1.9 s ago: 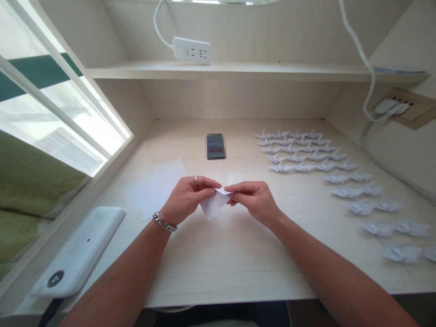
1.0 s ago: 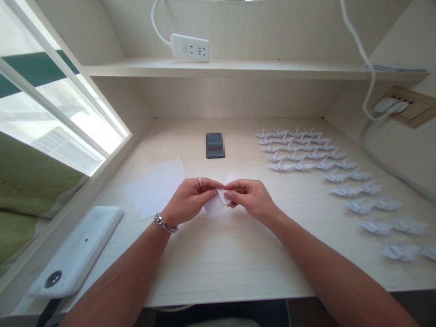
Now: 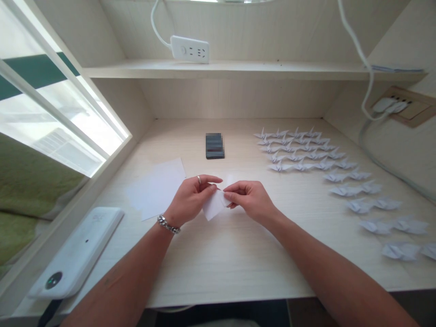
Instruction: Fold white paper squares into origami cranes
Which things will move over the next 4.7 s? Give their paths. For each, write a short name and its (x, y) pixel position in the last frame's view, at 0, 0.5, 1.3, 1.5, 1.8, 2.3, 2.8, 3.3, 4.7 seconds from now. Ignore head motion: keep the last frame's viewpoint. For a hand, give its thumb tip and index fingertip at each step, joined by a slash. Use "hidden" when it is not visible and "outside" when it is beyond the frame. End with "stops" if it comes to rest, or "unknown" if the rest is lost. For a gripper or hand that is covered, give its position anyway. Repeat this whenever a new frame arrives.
folded white origami paper: (215, 204) (217, 204) (216, 202) (216, 204) (219, 208) (217, 204) (212, 202) (214, 209) (217, 219)
left hand: (219, 186)/(222, 182) (223, 192)/(222, 184) (216, 184)/(219, 179) (220, 189)/(220, 183) (225, 194)/(223, 191) (221, 194)/(220, 196) (217, 190)/(215, 195) (222, 196)/(221, 201) (212, 204)/(211, 212)
right hand: (224, 195)/(223, 194) (224, 194)/(223, 193) (225, 193)/(225, 196) (225, 193)/(225, 196) (224, 196)/(224, 202) (226, 194)/(226, 201) (230, 188)/(230, 194) (226, 198)/(225, 202) (233, 203)/(235, 206)

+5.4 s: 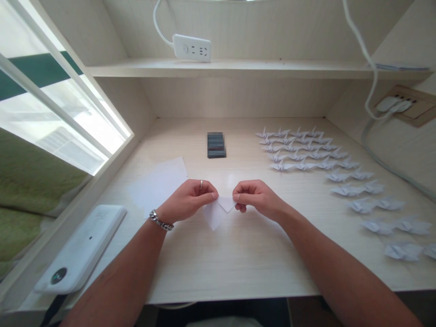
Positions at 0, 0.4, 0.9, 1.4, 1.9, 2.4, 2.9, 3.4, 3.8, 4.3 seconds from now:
folded white origami paper: (218, 210) (220, 215) (220, 212) (228, 193) (224, 199) (218, 201) (225, 195) (223, 197) stops
left hand: (218, 194)/(218, 201) (220, 201)/(218, 208) (217, 197)/(215, 205) (222, 193)/(222, 192) (222, 194)/(223, 193) (220, 189)/(223, 185) (223, 188)/(226, 181) stops
right hand: (234, 199)/(235, 202) (231, 205)/(231, 209) (229, 198)/(230, 198) (233, 189)/(230, 191) (228, 194)/(223, 191) (231, 198)/(219, 193) (232, 184)/(225, 185) (226, 193)/(228, 190) stops

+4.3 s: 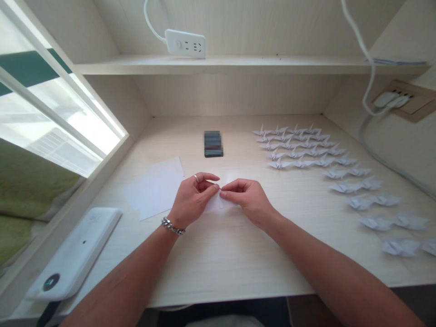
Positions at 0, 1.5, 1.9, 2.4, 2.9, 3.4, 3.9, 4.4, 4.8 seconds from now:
folded white origami paper: (219, 200) (222, 192) (219, 190) (215, 189) (214, 188) (212, 187) (215, 187) stops
right hand: (221, 193)/(223, 190) (223, 190)/(227, 187) (223, 189)/(227, 187) (223, 191)/(227, 189) (225, 187)/(225, 189) (228, 185)/(229, 188) (228, 192)/(233, 198) (224, 189)/(229, 199) (224, 190)/(226, 197)

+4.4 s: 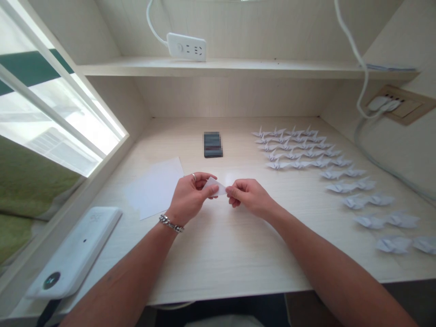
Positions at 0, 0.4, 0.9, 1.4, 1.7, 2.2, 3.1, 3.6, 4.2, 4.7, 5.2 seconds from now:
folded white origami paper: (215, 187) (217, 189) (218, 197) (221, 198) (217, 193) (213, 190) (223, 200) (207, 187) (228, 206) (238, 192) (223, 192)
left hand: (221, 186)/(217, 181) (226, 190)/(220, 186) (222, 183)/(219, 194) (225, 187)/(221, 193) (220, 182)/(217, 189) (216, 179)/(213, 185) (226, 189)/(223, 196) (209, 177)/(206, 181) (224, 198)/(225, 203) (219, 197)/(220, 202) (219, 186)/(218, 191)
right hand: (225, 188)/(229, 199) (224, 189)/(227, 197) (225, 191)/(224, 196) (225, 190)/(226, 196) (227, 188)/(229, 194) (231, 181)/(232, 187) (226, 192)/(227, 197) (235, 184)/(236, 188) (229, 188)/(232, 193) (241, 176)/(244, 181) (237, 178)/(239, 185)

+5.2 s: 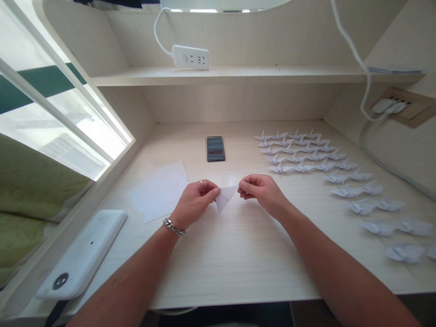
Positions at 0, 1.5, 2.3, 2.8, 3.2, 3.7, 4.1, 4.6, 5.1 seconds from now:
folded white origami paper: (225, 196) (228, 185) (223, 180) (224, 181) (222, 185) (218, 180) (221, 181) (225, 181) (233, 185)
left hand: (221, 190)/(220, 195) (226, 185)/(224, 192) (220, 181)/(218, 191) (225, 184)/(219, 185) (224, 181)/(219, 180) (221, 179)/(219, 174) (221, 178)/(222, 174) (229, 186)/(227, 176) (235, 194)/(235, 180)
right hand: (238, 182)/(240, 188) (224, 182)/(227, 190) (223, 188)/(226, 195) (226, 186)/(222, 192) (223, 188)/(217, 189) (220, 188)/(217, 183) (222, 184)/(220, 183) (229, 187)/(226, 189) (236, 187)/(229, 182)

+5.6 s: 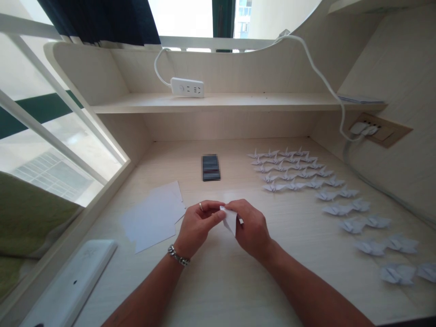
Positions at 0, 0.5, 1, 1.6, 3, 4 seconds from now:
folded white origami paper: (230, 219) (230, 221) (229, 223) (231, 216) (226, 207) (225, 214)
right hand: (233, 213)/(224, 209) (226, 215)/(224, 212) (225, 218)/(225, 215) (226, 217)/(227, 208) (228, 206)/(228, 198) (229, 206)/(225, 199)

